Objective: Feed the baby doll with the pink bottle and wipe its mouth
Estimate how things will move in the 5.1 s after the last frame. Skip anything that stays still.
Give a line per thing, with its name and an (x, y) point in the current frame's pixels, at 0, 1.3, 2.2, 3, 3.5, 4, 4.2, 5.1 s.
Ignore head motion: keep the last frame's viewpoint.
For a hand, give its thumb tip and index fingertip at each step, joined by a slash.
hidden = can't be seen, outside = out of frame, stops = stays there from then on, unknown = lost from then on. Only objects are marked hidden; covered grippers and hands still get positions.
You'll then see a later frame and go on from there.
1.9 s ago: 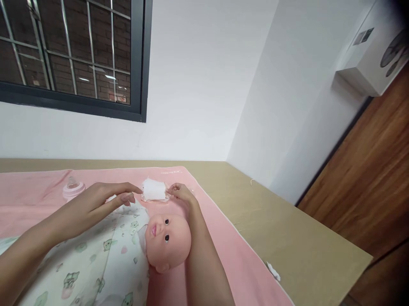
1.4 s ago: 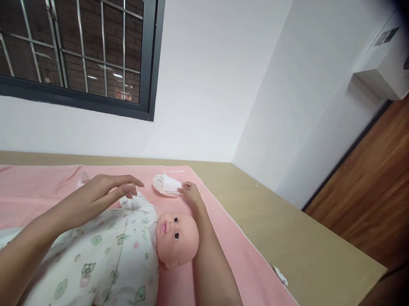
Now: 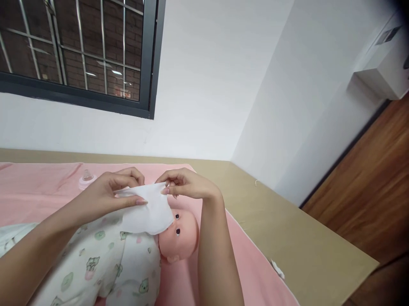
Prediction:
white wipe: (148, 210) (152, 241) (149, 231) (153, 227) (156, 235) (157, 230) (156, 230) (154, 239)
left hand: (147, 199)/(142, 203) (158, 224)/(159, 228) (157, 212)/(158, 213) (155, 207)/(160, 212) (161, 215)/(165, 227) (162, 213)/(167, 222) (161, 211)/(166, 220) (160, 226)/(155, 231)
right hand: (161, 193)/(155, 189) (165, 198)/(163, 196) stops

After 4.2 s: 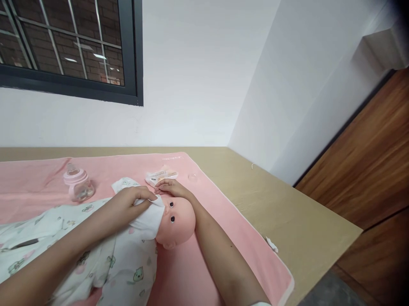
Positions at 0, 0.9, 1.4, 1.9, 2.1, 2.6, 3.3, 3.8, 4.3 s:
white wipe: (149, 219) (147, 229) (146, 226) (145, 222) (146, 221) (145, 220) (149, 225) (147, 221) (138, 206)
left hand: (153, 200)/(159, 208) (153, 215)/(149, 220) (151, 209)/(152, 213) (151, 204)/(154, 208) (152, 202)/(156, 205) (152, 200)/(157, 202) (156, 206)/(161, 206) (155, 202)/(159, 203) (146, 188)/(148, 189)
right hand: (159, 187)/(157, 187) (158, 188)/(157, 187) (158, 188)/(157, 187) (158, 188)/(157, 187) (158, 188)/(157, 187) (158, 188)/(157, 187) (158, 188)/(157, 188) (159, 188)/(157, 187) (156, 180)/(150, 178)

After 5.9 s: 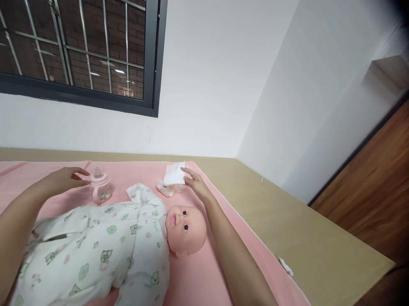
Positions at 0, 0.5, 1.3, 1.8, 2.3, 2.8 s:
pink baby bottle: (100, 186) (100, 186) (100, 187) (101, 187) (102, 186) (132, 179)
clear bottle cap: (204, 186) (204, 186) (204, 186) (204, 186) (203, 184) (181, 162)
right hand: (184, 177)/(180, 168) (186, 182)/(184, 174) (189, 183)/(183, 180) (201, 183)/(204, 178) (202, 189)/(207, 179) (176, 168)/(183, 152)

